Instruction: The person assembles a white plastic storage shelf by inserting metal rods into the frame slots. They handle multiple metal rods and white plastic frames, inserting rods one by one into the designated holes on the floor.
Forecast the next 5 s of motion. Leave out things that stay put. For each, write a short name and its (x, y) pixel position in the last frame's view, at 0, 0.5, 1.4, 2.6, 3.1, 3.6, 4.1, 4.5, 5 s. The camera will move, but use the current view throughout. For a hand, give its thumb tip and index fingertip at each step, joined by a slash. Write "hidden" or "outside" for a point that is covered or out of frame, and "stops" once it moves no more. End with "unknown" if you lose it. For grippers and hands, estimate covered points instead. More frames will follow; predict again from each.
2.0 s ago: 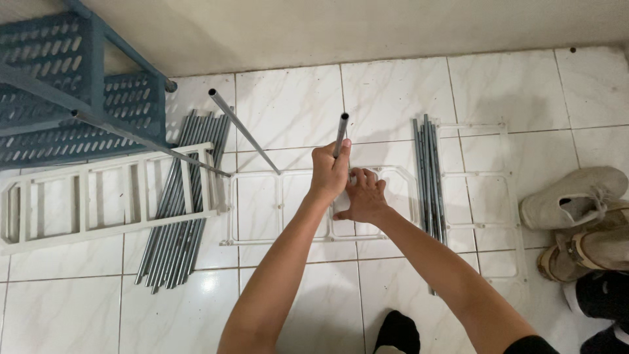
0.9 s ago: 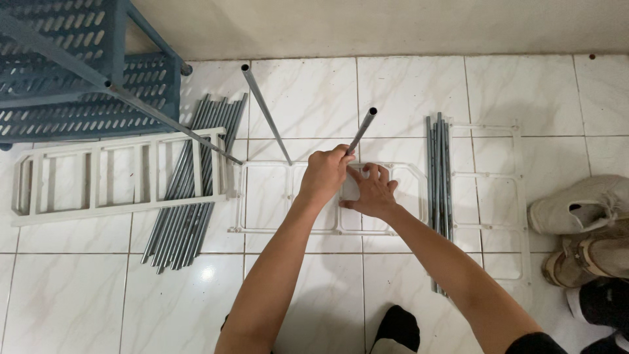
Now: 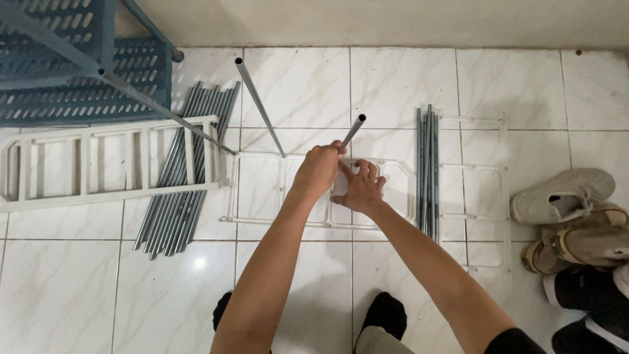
gray metal rod: (348, 139) (342, 144) (328, 201) (329, 236) (337, 228) (339, 214) (337, 240) (339, 218) (347, 222)
left hand: (338, 155)/(342, 152) (336, 162)/(338, 160) (333, 191)/(335, 189) (330, 213)/(333, 209) (328, 215)/(335, 200) (340, 206)/(334, 201) (333, 215)/(336, 214) (337, 208)/(337, 206) (335, 212)/(340, 201)
right hand: (332, 203)/(340, 164) (331, 213)/(337, 173) (327, 235)/(334, 196) (326, 259)/(335, 215) (325, 263)/(336, 216) (327, 262)/(338, 217) (329, 261)/(340, 215) (333, 254)/(344, 209) (334, 258)/(342, 213)

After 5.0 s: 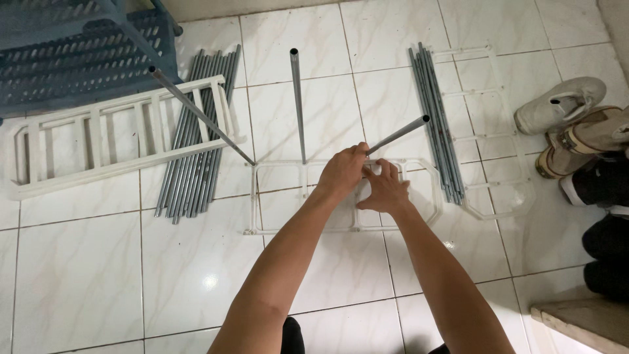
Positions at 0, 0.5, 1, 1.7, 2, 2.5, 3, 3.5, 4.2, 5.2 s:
gray metal rod: (392, 138) (395, 135) (402, 128) (393, 133) (392, 124) (386, 111) stops
gray metal rod: hidden hidden hidden hidden hidden hidden hidden hidden (422, 113) (490, 73)
left hand: (358, 163)/(361, 151) (364, 162)/(364, 152) (372, 155)/(374, 146) (355, 163)/(365, 150) (363, 162)/(364, 147) (356, 197)/(351, 184) (386, 190)/(374, 182) (385, 187)/(379, 167) (365, 194)/(350, 171) (370, 197)/(359, 171)
right hand: (361, 211)/(361, 169) (360, 213)/(364, 170) (362, 215)/(364, 175) (362, 212)/(363, 167) (361, 207)/(364, 165) (371, 200)/(362, 163) (425, 180)/(414, 165) (430, 171)/(439, 168) (419, 164)/(424, 169) (413, 145)/(416, 142)

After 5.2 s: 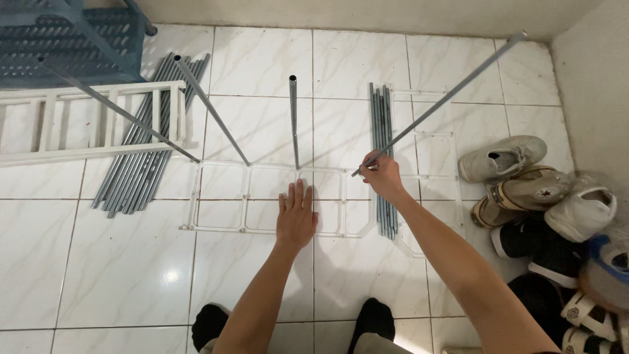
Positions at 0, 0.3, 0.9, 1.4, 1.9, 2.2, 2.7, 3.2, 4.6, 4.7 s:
gray metal rod: (434, 107) (426, 123) (412, 123) (407, 119) (399, 120) (405, 124) (408, 116) (406, 115) (377, 114) (376, 109)
right hand: (362, 167)/(365, 165) (352, 168)/(357, 166) (353, 166)/(354, 163) (354, 165)/(355, 162) (354, 166)/(354, 162) (352, 165)/(354, 161) (353, 164)/(355, 160) (353, 164)/(354, 160) (349, 162)/(349, 157) (351, 161)/(349, 156)

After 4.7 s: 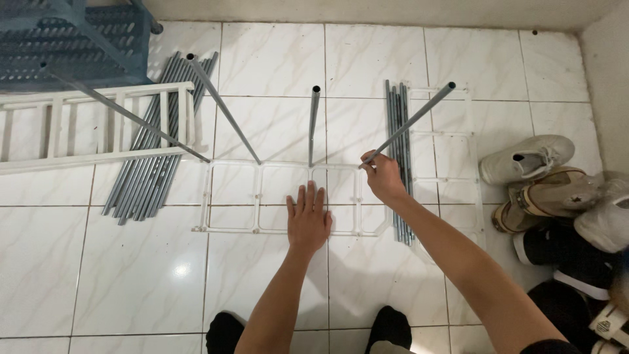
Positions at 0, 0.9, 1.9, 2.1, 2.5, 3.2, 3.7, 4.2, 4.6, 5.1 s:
gray metal rod: (406, 126) (407, 126) (407, 130) (406, 115) (406, 129) (389, 97) stops
gray metal rod: hidden hidden hidden hidden hidden hidden hidden hidden (396, 162) (469, 134)
left hand: (329, 213)/(320, 189) (319, 201)/(315, 177) (320, 200)/(315, 177) (320, 199)/(315, 176) (319, 200)/(315, 176) (363, 236)/(363, 208) (359, 218)/(365, 199) (333, 216)/(349, 203) (303, 185)/(310, 177) (298, 204)/(296, 197)
right hand: (365, 165)/(364, 160) (365, 164)/(365, 163) (367, 164)/(364, 166) (365, 161)/(363, 160) (364, 165)/(367, 158) (405, 204)/(415, 202) (407, 204)/(418, 202) (406, 203)/(414, 207) (389, 198)/(388, 196) (380, 179)/(389, 175)

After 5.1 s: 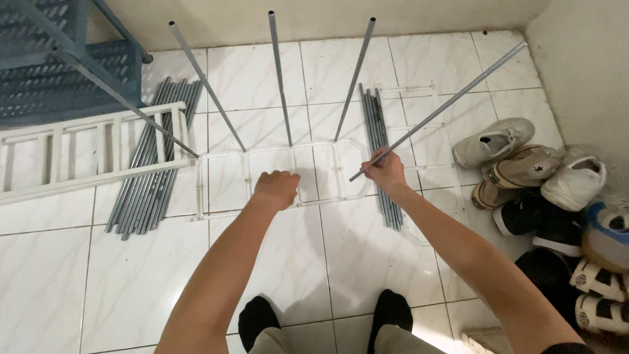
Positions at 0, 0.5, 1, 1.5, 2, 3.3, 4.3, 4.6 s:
gray metal rod: (436, 113) (426, 129) (396, 133) (388, 134) (383, 136) (370, 129) (379, 131) (384, 132)
left hand: (293, 194)/(291, 189) (296, 206)/(291, 176) (299, 208)/(294, 175) (298, 208)/(297, 175) (296, 208)/(300, 176) (295, 203)/(300, 174) (302, 203)/(297, 167) (303, 203)/(297, 167)
right hand: (366, 164)/(373, 160) (360, 157)/(359, 155) (354, 160)/(351, 160) (350, 161)/(349, 160) stops

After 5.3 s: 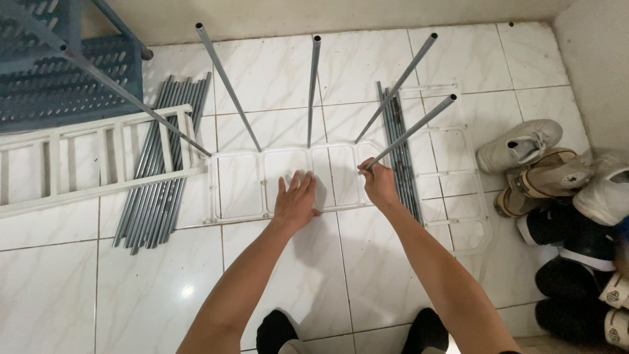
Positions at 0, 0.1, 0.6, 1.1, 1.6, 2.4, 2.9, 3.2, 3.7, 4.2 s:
gray metal rod: (406, 135) (404, 134) (407, 144) (406, 133) (415, 143) (392, 137) (416, 139) (415, 138) (387, 124) (387, 124)
left hand: (317, 216)/(312, 177) (317, 216)/(312, 178) (316, 217)/(311, 178) (316, 215)/(311, 176) (317, 214)/(312, 176) (318, 214)/(314, 174) (318, 212)/(313, 175) (320, 212)/(313, 174) (325, 207)/(320, 169) (327, 216)/(330, 185)
right hand: (363, 169)/(361, 167) (364, 169)/(362, 167) (365, 172)/(364, 170) (362, 169)/(362, 168) (366, 169)/(364, 167) (365, 168)/(362, 165) (369, 165)/(365, 162) (367, 164)/(365, 162) (414, 195)/(420, 189) (416, 198)/(422, 194)

